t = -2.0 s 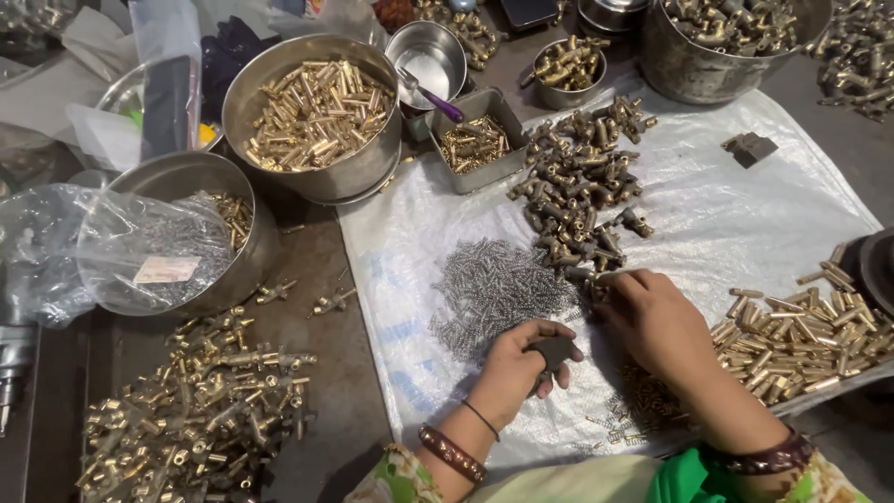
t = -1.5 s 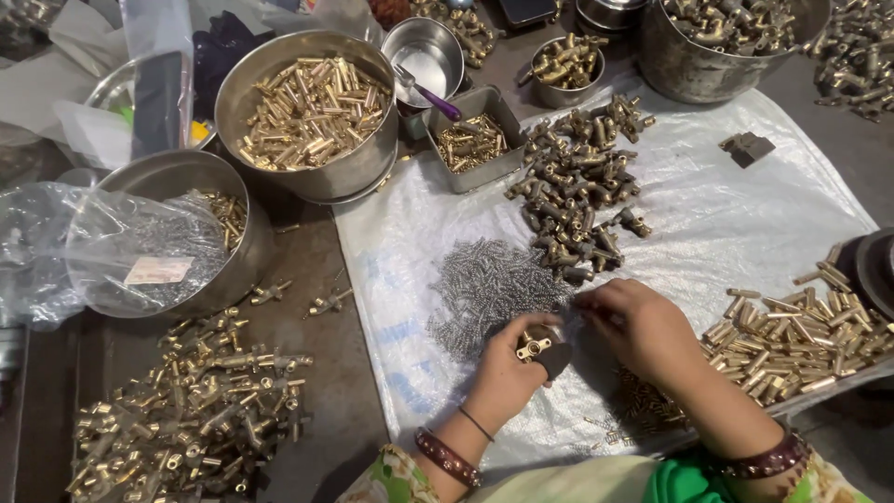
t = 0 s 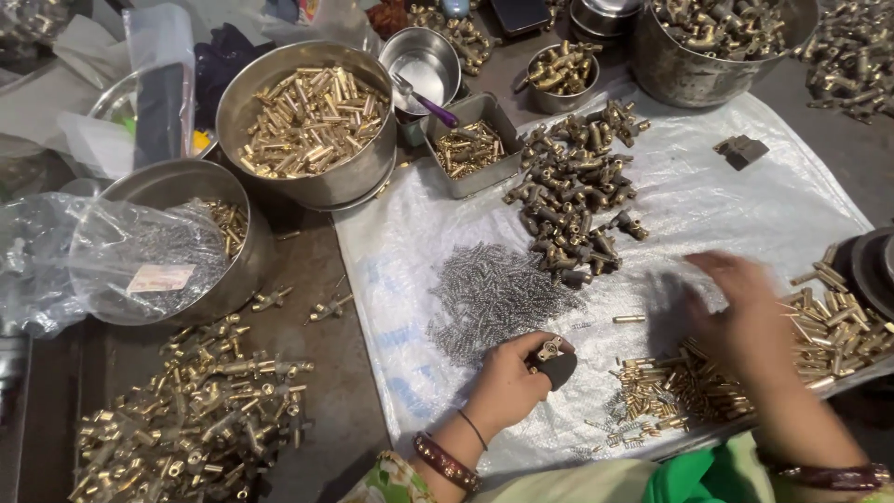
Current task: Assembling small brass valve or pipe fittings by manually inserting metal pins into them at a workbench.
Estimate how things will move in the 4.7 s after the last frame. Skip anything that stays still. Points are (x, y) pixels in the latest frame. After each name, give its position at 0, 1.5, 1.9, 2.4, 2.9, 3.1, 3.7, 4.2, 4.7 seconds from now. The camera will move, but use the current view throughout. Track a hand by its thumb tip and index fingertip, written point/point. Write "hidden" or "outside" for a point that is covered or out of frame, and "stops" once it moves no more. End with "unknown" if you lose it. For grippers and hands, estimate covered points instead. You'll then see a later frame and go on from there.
brass valve body: (548, 351) (517, 365) (516, 356) (523, 365) (524, 380) (532, 388) (516, 392) (522, 394) (528, 397)
brass valve body: hidden hidden hidden hidden hidden hidden hidden (540, 370) (530, 351)
left hand: (546, 376)/(567, 348) (521, 322)/(540, 362) (506, 311)/(532, 355) (512, 333)/(531, 346) (529, 336)/(539, 363) (540, 345)/(560, 359) (534, 349)/(558, 348) (561, 380)/(567, 351) (543, 367)/(562, 346)
right hand: (681, 300)/(682, 268) (584, 345)/(575, 330) (557, 384)/(549, 362) (538, 364)/(543, 347) (551, 374)/(561, 359) (581, 318)/(579, 304) (602, 316)/(590, 296) (572, 349)/(559, 332) (644, 305)/(639, 289)

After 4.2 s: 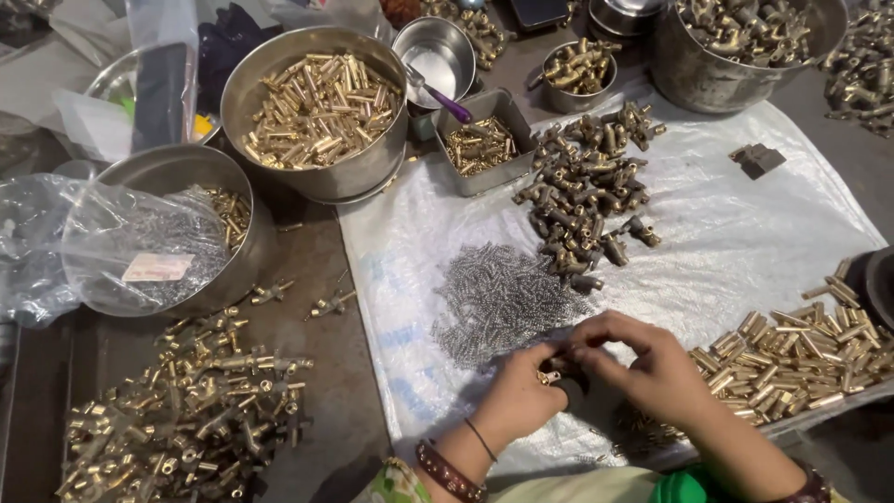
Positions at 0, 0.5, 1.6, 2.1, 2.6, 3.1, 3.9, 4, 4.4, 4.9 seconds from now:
brass valve body: (550, 376) (541, 357) (565, 369) (542, 377) (544, 375) (545, 381) (549, 380) stops
brass pin: (638, 327) (638, 327) (577, 360) hidden hidden hidden hidden hidden hidden hidden
left hand: (571, 387)/(578, 358) (553, 373)/(574, 353) (566, 393)/(581, 379) (548, 346)/(570, 365) (545, 338)/(568, 376) (544, 341)/(563, 360) (549, 338)/(585, 332) (558, 346)/(591, 339) (554, 332)/(590, 362) (546, 330)/(577, 367)
right hand: (586, 357)/(573, 339) (659, 315)/(655, 298) (590, 358)/(578, 333) (643, 369)/(638, 342) (637, 384)/(628, 358) (579, 380)/(575, 364) (578, 359)/(570, 313) (577, 362)/(564, 317) (569, 367)/(566, 329) (569, 364)/(563, 347)

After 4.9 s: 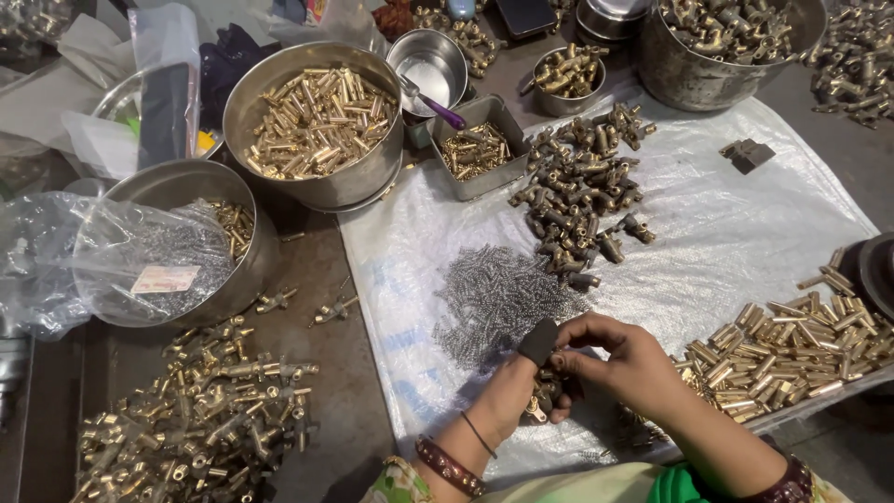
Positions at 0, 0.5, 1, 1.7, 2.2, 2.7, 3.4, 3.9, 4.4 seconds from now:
brass valve body: (549, 383) (550, 380) (548, 367) (548, 378) (547, 383) (552, 391) (540, 405) (538, 414) (538, 412)
brass valve body: (583, 281) (583, 281) (583, 281) (583, 281) (583, 281) (586, 279) (544, 351) (554, 363) (558, 358)
left hand: (541, 327)/(573, 363) (550, 343)/(580, 336) (550, 333)/(571, 362) (552, 339)/(567, 370) (542, 349)/(560, 365) (557, 357)/(581, 369) (556, 371)/(570, 347) (559, 385)/(581, 369) (564, 376)/(580, 356)
right hand: (564, 360)/(558, 344) (568, 362)/(562, 330) (641, 332)/(636, 317) (600, 352)/(603, 339) (575, 385)/(572, 360) (592, 299)/(593, 285) (621, 304)/(619, 289) (596, 308)/(596, 294) (589, 349)/(580, 328)

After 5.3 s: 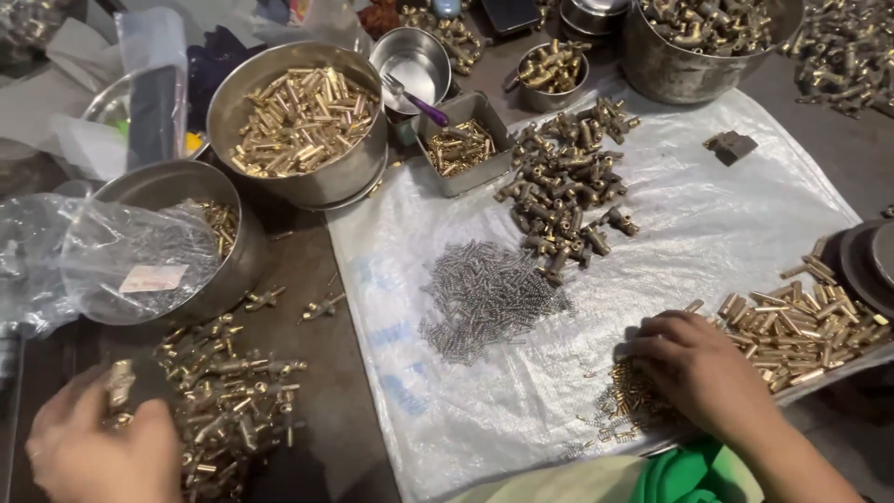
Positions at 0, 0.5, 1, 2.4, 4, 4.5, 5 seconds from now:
brass valve body: (119, 381) (562, 370) (573, 377) (534, 379) hidden hidden hidden
heap of dark brass valve bodies: (566, 186) (566, 186) (566, 186) (566, 186) (585, 193) (597, 185) (598, 221)
left hand: (147, 401)/(113, 377) (566, 393)/(583, 364) (565, 406)/(579, 390) (524, 336)/(545, 363) (576, 381)/(571, 389) unknown
right hand: (639, 367)/(629, 343) (612, 353)/(605, 330) (597, 358)/(591, 349) (560, 371)/(557, 356) (555, 159)/(563, 131) (560, 138)/(559, 128) (567, 169)/(564, 155)

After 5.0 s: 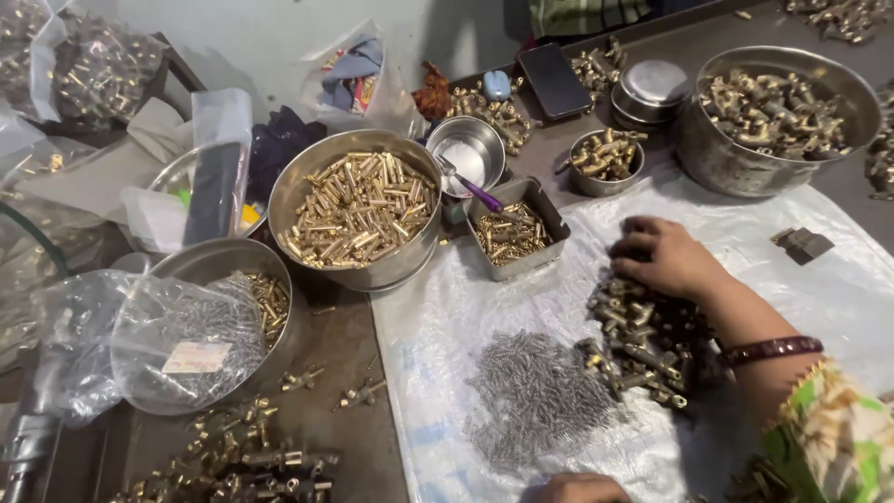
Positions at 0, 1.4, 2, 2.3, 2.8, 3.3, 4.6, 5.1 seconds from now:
heap of dark brass valve bodies: (651, 324) (644, 374) stops
brass valve body: hidden (593, 500) (568, 501) (583, 497) outside outside outside outside
left hand: outside outside/(622, 479) outside/(604, 492) outside/(597, 498) outside outside outside outside
right hand: (618, 266)/(615, 248) (678, 487)/(680, 464) (638, 464)/(638, 443) (630, 470)/(639, 448) outside (727, 493)/(723, 467) outside outside

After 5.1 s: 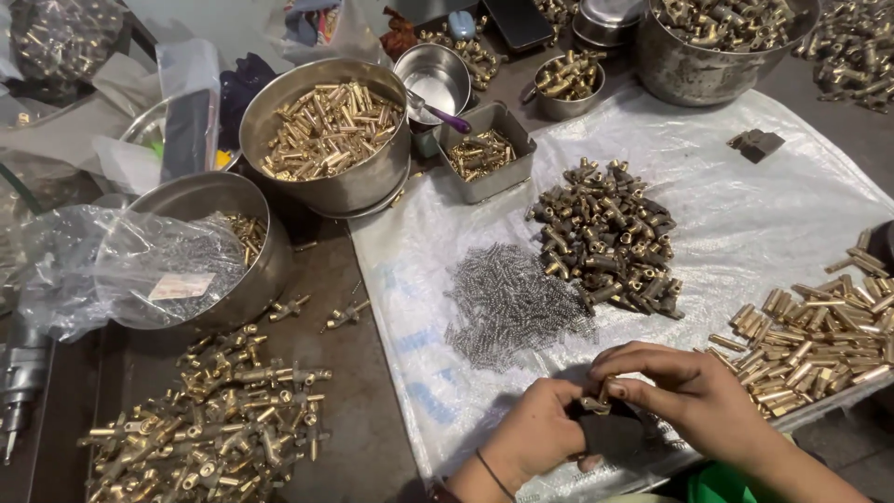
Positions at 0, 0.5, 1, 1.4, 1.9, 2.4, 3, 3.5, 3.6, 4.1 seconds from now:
brass valve body: (595, 405) (547, 392) (540, 374) (537, 374) (551, 388) (555, 388) (550, 413) hidden hidden hidden
left hand: (610, 428)/(612, 418) (541, 355)/(566, 376) (528, 337)/(556, 368) (525, 331)/(555, 369) (536, 349)/(565, 377) (545, 336)/(571, 369) (557, 366)/(573, 374) (577, 399)/(573, 346) (570, 396)/(573, 350) (570, 396)/(567, 368)
right hand: (619, 392)/(600, 380) outside (847, 439)/(820, 417) (625, 436)/(615, 414) (594, 377)/(586, 358) (595, 379)/(597, 363) (670, 384)/(627, 357) (634, 323)/(638, 306) (615, 349)/(613, 329) (632, 413)/(609, 385)

